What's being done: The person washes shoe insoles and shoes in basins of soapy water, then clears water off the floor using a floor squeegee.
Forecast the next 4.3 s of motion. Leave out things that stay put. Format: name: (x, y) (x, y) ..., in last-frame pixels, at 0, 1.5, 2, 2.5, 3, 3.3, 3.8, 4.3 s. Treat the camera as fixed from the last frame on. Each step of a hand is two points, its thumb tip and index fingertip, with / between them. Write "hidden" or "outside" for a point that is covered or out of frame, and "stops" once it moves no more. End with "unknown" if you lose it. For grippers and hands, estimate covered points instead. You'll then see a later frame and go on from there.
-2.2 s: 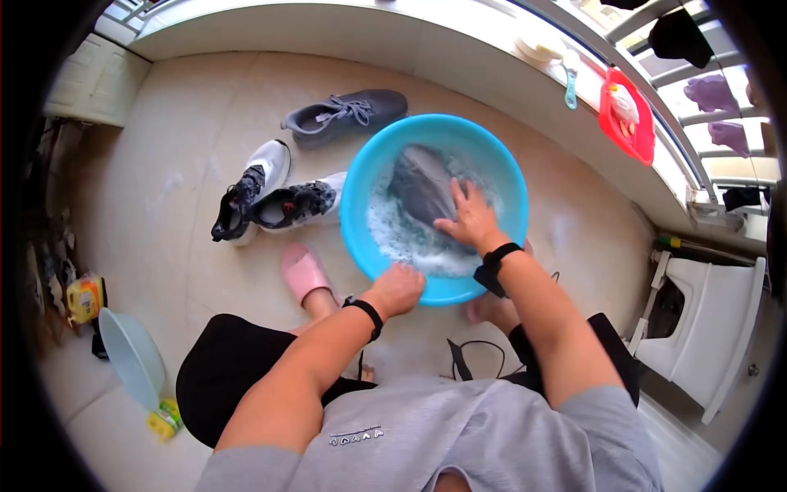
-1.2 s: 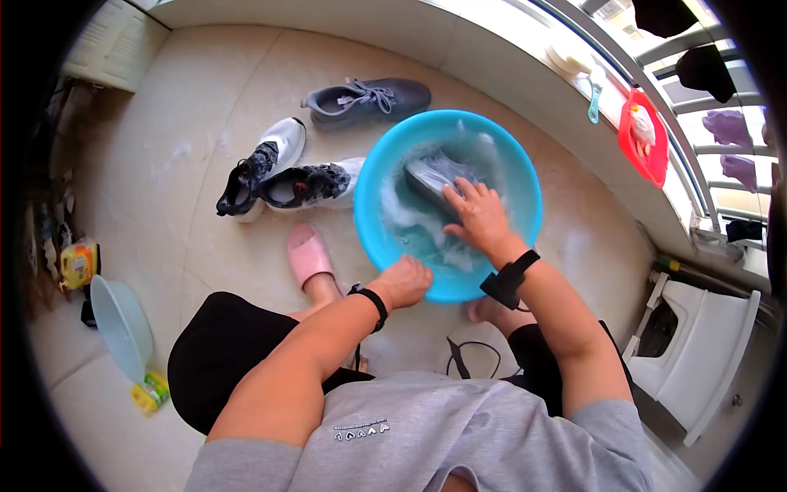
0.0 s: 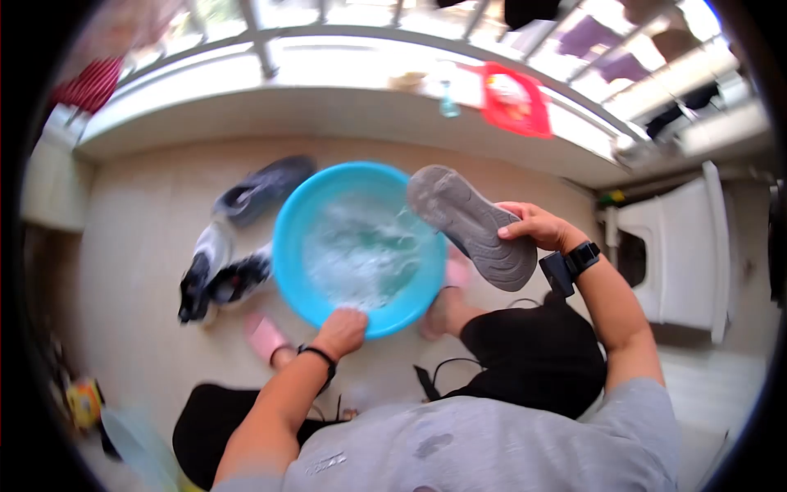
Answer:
grey sneaker: (263, 189) (259, 189) (295, 186) (345, 247) (338, 255) (356, 237) (352, 253) (358, 239)
right hand: (506, 231)/(487, 213) (266, 186)/(260, 183) (327, 157)/(328, 162) (359, 237)/(365, 219) (366, 278)/(355, 242) (377, 241)/(382, 219) (366, 240)/(372, 216) (365, 263)/(375, 233)

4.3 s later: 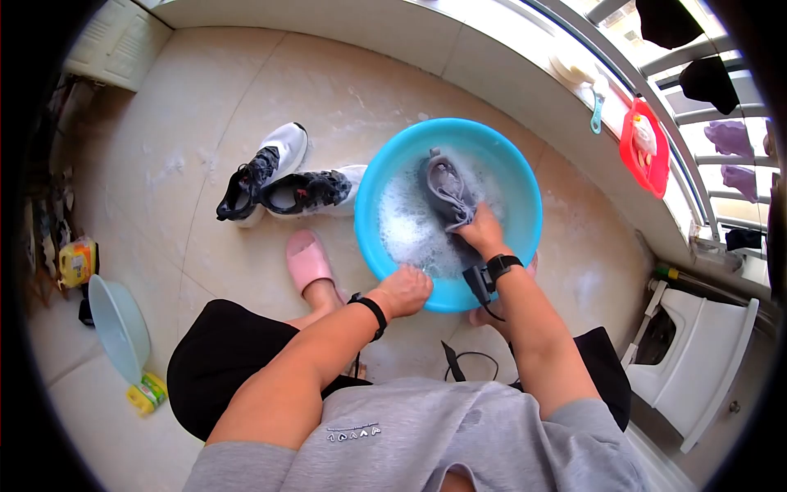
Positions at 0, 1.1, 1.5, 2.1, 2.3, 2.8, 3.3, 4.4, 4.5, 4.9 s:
grey sneaker: (453, 203) (455, 182) (526, 181) (752, 360) hidden hidden hidden hidden hidden hidden
black and white sneaker: (311, 192) (311, 192) (311, 192) (311, 192) (311, 192) (311, 192) (316, 192) (454, 217) stops
left hand: (420, 289)/(419, 283) (420, 289)/(420, 284) (419, 290)/(418, 288) (420, 290)/(421, 289) (419, 291)/(421, 289) (420, 289)/(419, 288) (423, 285)/(433, 268) (421, 288)/(421, 284) stops
right hand: (451, 230)/(470, 204) (483, 228)/(495, 174) (559, 242)/(583, 176) unknown

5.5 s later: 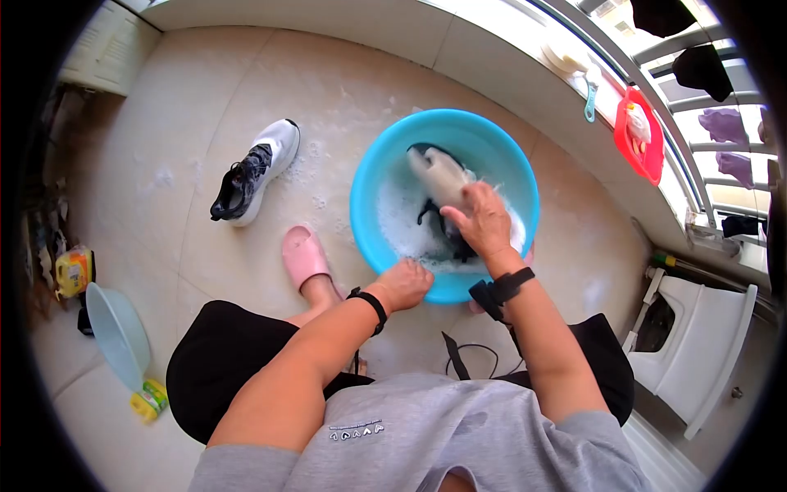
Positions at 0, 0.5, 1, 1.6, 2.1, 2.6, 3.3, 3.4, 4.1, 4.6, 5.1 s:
black and white sneaker: (453, 197) (445, 204) (448, 220) (450, 199) (449, 197) (430, 210) (443, 205) (450, 200) (457, 218) (423, 222) (478, 162)
left hand: (421, 281)/(418, 277) (420, 280)/(418, 277) (421, 282)/(419, 278) (421, 283)/(420, 280) (422, 283)/(419, 280) (422, 283)/(420, 278) (420, 281)/(418, 277) (419, 281)/(416, 277) (420, 281)/(418, 276) (423, 276)/(434, 271) (420, 281)/(417, 280)
right hand: (450, 214)/(469, 181) (446, 227)/(446, 189) (462, 214)/(460, 192) (483, 203)/(463, 195) (449, 221)/(448, 183) (443, 226)/(442, 189) (463, 226)/(482, 187) (472, 214)/(489, 186) (486, 197)/(466, 208) (447, 216)/(431, 219) (497, 230)/(528, 170)

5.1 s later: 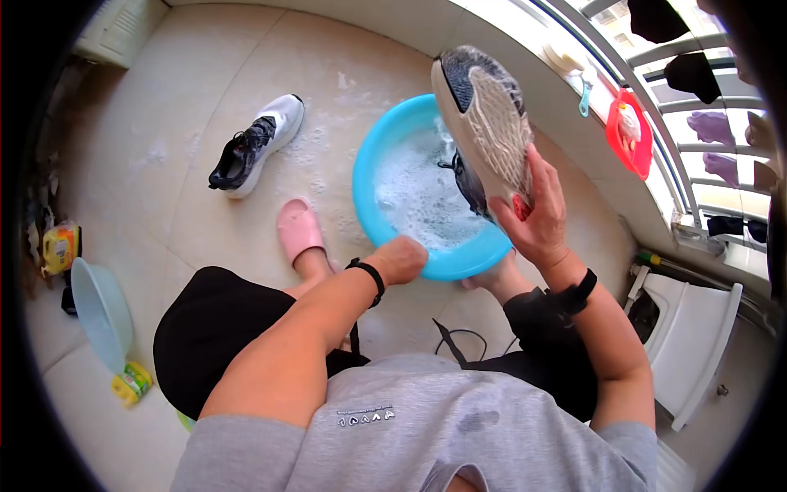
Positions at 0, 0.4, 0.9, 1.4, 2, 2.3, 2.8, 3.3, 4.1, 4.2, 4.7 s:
black and white sneaker: (484, 135) (577, 121) (695, 262) hidden hidden hidden hidden hidden hidden hidden hidden
black and white sneaker: (257, 145) (257, 145) (257, 145) (257, 145) (257, 145) (262, 140) (290, 111) (484, 140) (423, 191) (436, 185) (424, 191)
left hand: (415, 258)/(412, 257) (415, 258)/(412, 256) (415, 258)/(414, 258) (412, 259)/(413, 258) (365, 152)/(348, 125) (262, 157)/(252, 148) (264, 91)/(268, 93) (458, 104)/(434, 63) (377, 60)/(403, 64) (368, 69)/(395, 70) (364, 83)/(387, 81)
right hand: (499, 198)/(531, 143) (568, 198)/(633, 144) (717, 284)/(708, 266) (723, 239)/(720, 236) (517, 152)/(513, 135) (542, 181)/(536, 168) (546, 183)/(536, 159) (498, 194)/(506, 164) (448, 206)/(448, 193) (464, 197)/(460, 192) (439, 209)/(433, 201)

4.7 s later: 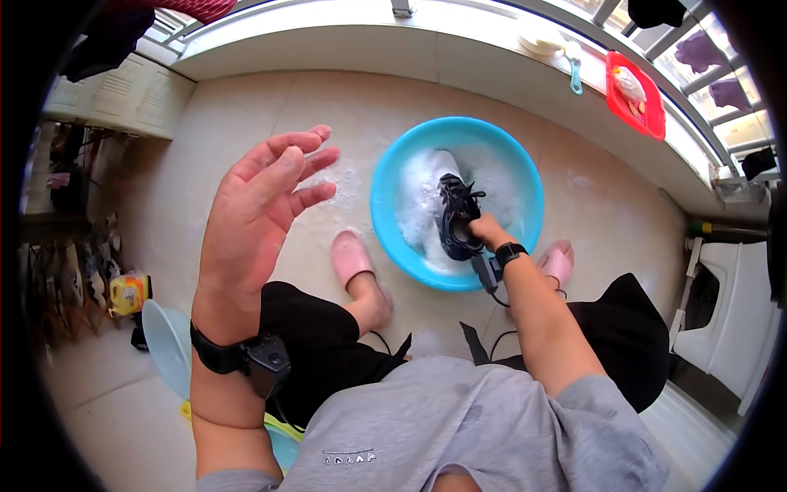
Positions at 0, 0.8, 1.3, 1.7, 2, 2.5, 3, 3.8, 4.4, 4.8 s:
black and white sneaker: (455, 207) (462, 208) (473, 192) (469, 205) (466, 209) (463, 200) (482, 197) (395, 189) (356, 175) (364, 175)
bright blue plastic basin: (456, 203) (456, 203) (456, 203) (456, 203) (456, 203) (456, 203) (456, 203) (456, 203) (477, 193) (527, 175)
left hand: (291, 143)/(315, 133) (304, 148)/(330, 137) (297, 160)/(324, 148) (299, 162)/(325, 154) (316, 161)/(340, 154) (312, 169)/(334, 161) (352, 165)/(362, 162) (379, 169)/(390, 172) (312, 145)/(336, 144) (326, 140)/(347, 143)
right hand: (469, 220)/(464, 215) (477, 203)/(474, 193) (472, 239)/(480, 233) (496, 196)/(487, 203) (491, 196)/(501, 182) (469, 240)/(474, 192) (483, 240)/(517, 193) (438, 244)/(434, 226) (457, 269)/(455, 265) (537, 224)/(540, 219)

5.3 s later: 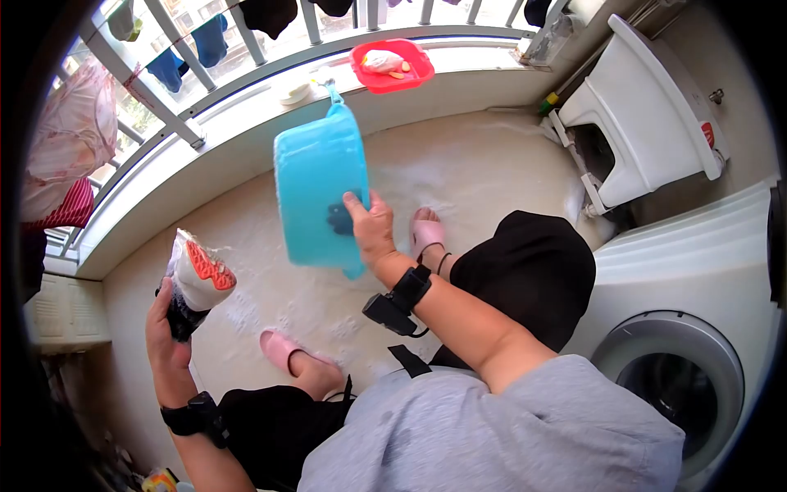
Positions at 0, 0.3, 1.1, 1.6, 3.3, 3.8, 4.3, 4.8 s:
black and white sneaker: (197, 280) (194, 281) (239, 284) (278, 255) (311, 271) stops
bright blue plastic basin: (322, 191) (286, 216) (305, 273) stops
left hand: (163, 277)/(178, 267) (162, 280)/(177, 269) (218, 299)/(221, 295) (278, 319)/(277, 318) (204, 284)/(191, 272) (224, 275)/(211, 270) (206, 285)/(197, 275) (204, 278)/(194, 267)
right hand: (349, 189)/(343, 191) (311, 220)/(309, 219) (305, 304)/(307, 295) (262, 289)/(262, 272) unknown

